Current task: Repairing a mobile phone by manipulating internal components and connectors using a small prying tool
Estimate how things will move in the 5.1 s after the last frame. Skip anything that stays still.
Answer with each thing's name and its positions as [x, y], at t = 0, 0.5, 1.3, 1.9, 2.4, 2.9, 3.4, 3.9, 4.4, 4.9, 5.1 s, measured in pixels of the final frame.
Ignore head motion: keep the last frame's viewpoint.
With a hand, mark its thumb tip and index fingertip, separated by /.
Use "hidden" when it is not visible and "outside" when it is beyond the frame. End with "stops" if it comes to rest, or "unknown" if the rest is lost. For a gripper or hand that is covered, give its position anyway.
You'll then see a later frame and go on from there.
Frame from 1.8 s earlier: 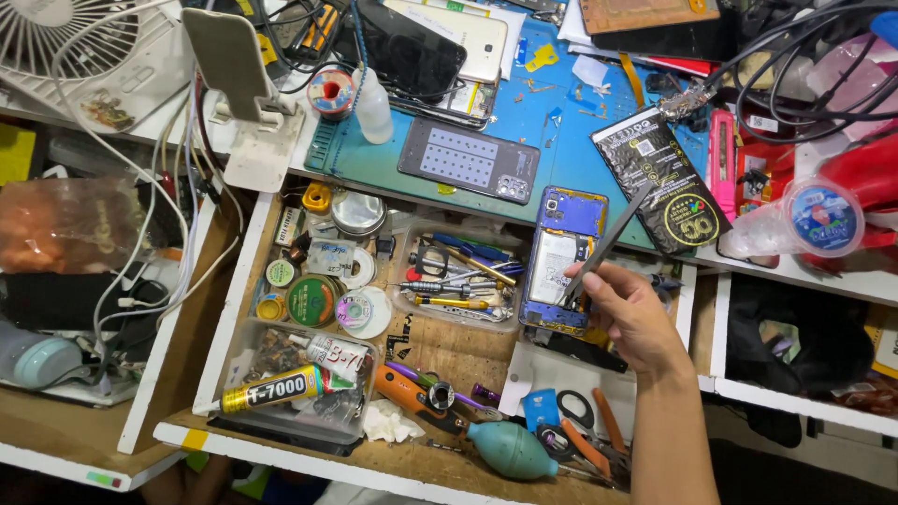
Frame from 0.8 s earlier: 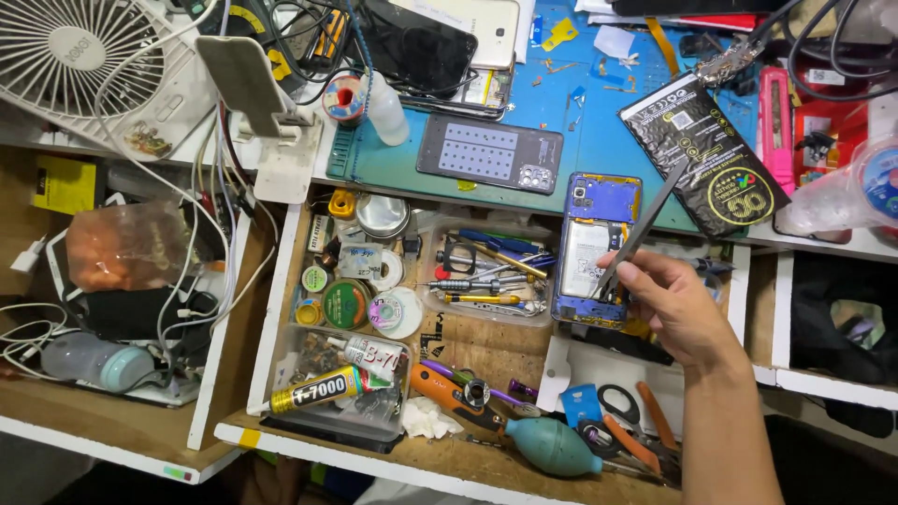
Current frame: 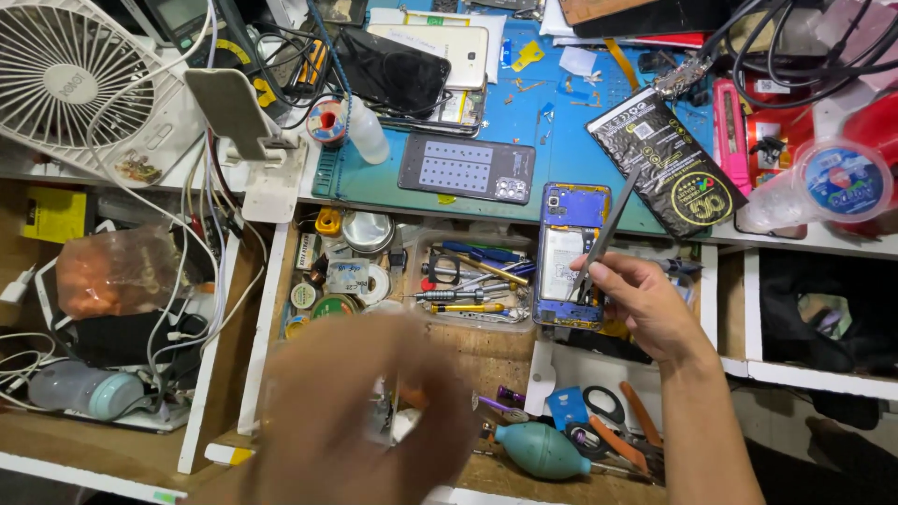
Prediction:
metal tweezers: [606, 233] [601, 213] [455, 226] [495, 237] [501, 235] [501, 231] [503, 229] [506, 238] [509, 257] [512, 244] [508, 234]
left hand: [526, 323]/[523, 261] [609, 220]/[600, 243] [495, 217]/[509, 197] [521, 234]/[528, 230] [521, 232]/[530, 228] [520, 230]/[526, 226] [521, 231]/[528, 225] [524, 234]/[531, 233] [529, 248]/[538, 244] [527, 244]/[537, 244] [526, 234]/[533, 231]
right hand: [590, 271]/[578, 257] [609, 261]/[582, 251] [602, 259]/[576, 239] stops

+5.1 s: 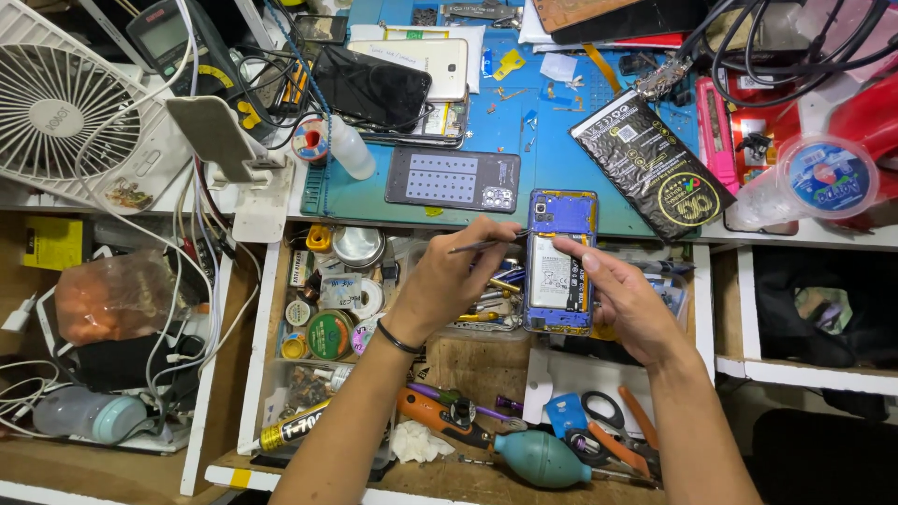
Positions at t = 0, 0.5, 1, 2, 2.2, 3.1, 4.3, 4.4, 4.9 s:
metal tweezers: [488, 243] [493, 237] [492, 238] [482, 232] [482, 257] [476, 283] hidden hidden hidden
small precision screwdriver: hidden hidden hidden hidden hidden hidden [541, 184] [556, 180] [573, 170]
left hand: [506, 241]/[513, 239] [506, 240]/[518, 240] [506, 241]/[516, 240] [503, 234]/[513, 229] [503, 247]/[514, 245] [441, 299]/[451, 289] [538, 189]/[549, 145] [554, 183]/[569, 143] [568, 177]/[597, 132]

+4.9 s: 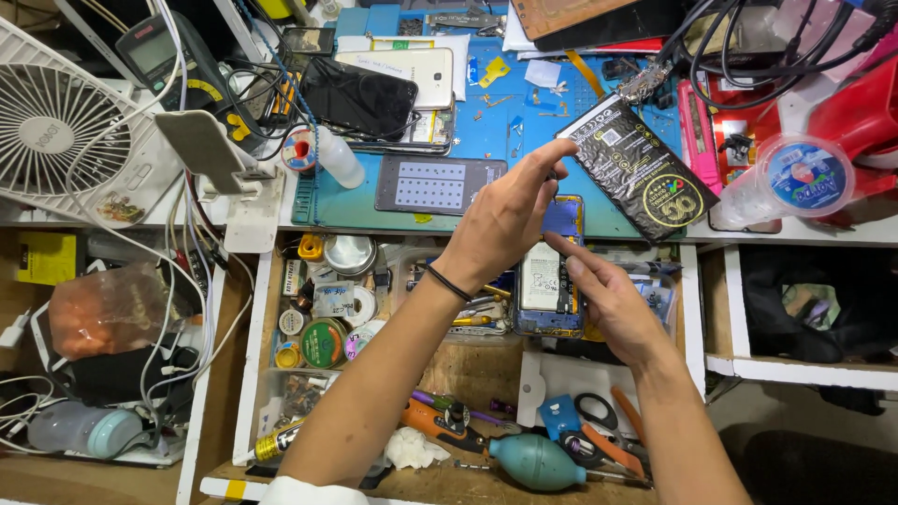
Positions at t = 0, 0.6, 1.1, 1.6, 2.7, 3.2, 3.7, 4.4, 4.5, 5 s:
small precision screwdriver: [553, 177] hidden hidden hidden hidden [576, 175] [575, 176] [577, 177] [578, 177] hidden
left hand: [549, 184]/[574, 140] [552, 181]/[580, 136] [568, 178]/[575, 151] [606, 193]/[583, 163] [572, 180]/[580, 126] [564, 186]/[592, 161] [559, 188]/[591, 158] [562, 184]/[591, 161] [560, 184]/[594, 161] [563, 179]/[594, 150]
right hand: [560, 273]/[541, 239] [560, 271]/[541, 238] [552, 267]/[544, 226] [562, 262]/[562, 223] [551, 266]/[549, 223] [555, 268]/[550, 223] [560, 259]/[552, 215] [558, 265]/[549, 219] stops

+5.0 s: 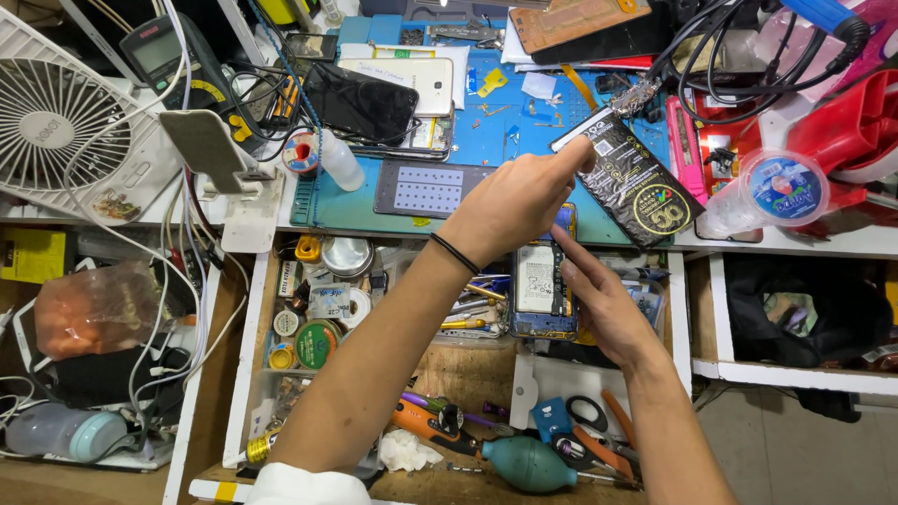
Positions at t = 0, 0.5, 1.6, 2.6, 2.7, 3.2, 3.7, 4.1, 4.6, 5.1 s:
left hand: [558, 187]/[587, 160] [584, 204]/[596, 170] [568, 198]/[572, 153] [578, 210]/[575, 170] [581, 210]/[585, 167] [582, 210]/[588, 167] [585, 209]/[593, 165] [583, 210]/[601, 161] [573, 205]/[600, 142] [568, 200]/[591, 137]
right hand: [550, 271]/[542, 227] [557, 267]/[557, 233] [573, 242]/[544, 217] [577, 251]/[547, 226] [578, 254]/[547, 229] [577, 250]/[543, 227] [578, 251]/[540, 233] [579, 251]/[543, 231] [580, 246]/[557, 220] [582, 239]/[548, 214]

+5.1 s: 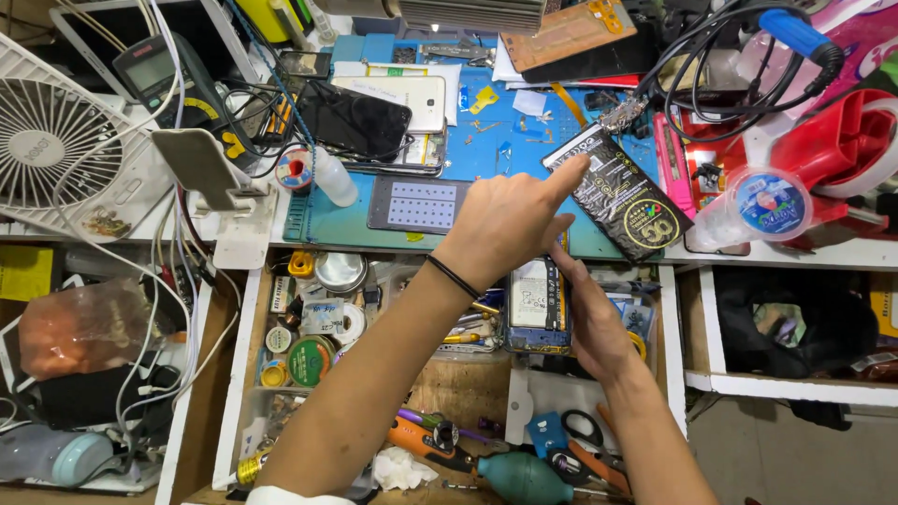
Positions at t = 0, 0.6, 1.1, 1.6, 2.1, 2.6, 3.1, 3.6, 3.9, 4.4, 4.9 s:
left hand: [560, 218]/[582, 157] [551, 211]/[591, 158] [564, 207]/[603, 160] [574, 206]/[606, 167] [586, 207]/[608, 189] [610, 214]/[592, 176] [611, 206]/[604, 165] [597, 200]/[596, 161] [600, 205]/[598, 166] [586, 202]/[611, 167] [566, 196]/[595, 162]
right hand: [574, 259]/[541, 232] [577, 257]/[544, 230] [580, 259]/[545, 231] [581, 260]/[547, 238] [579, 257]/[548, 234] [580, 260]/[546, 239] [629, 255]/[541, 242] [625, 267]/[528, 264] [627, 262]/[520, 264] stops

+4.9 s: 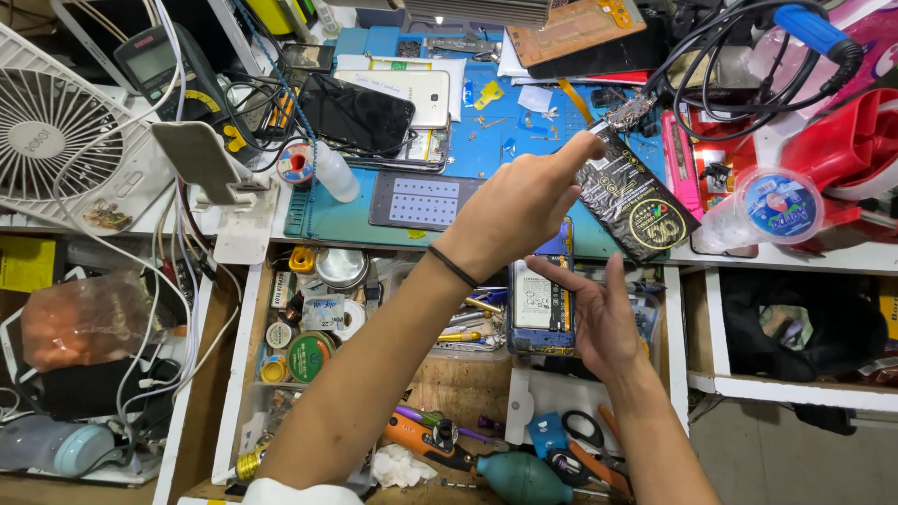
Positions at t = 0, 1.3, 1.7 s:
left hand: [568, 193]/[599, 158] [553, 207]/[581, 175] [556, 202]/[574, 170]

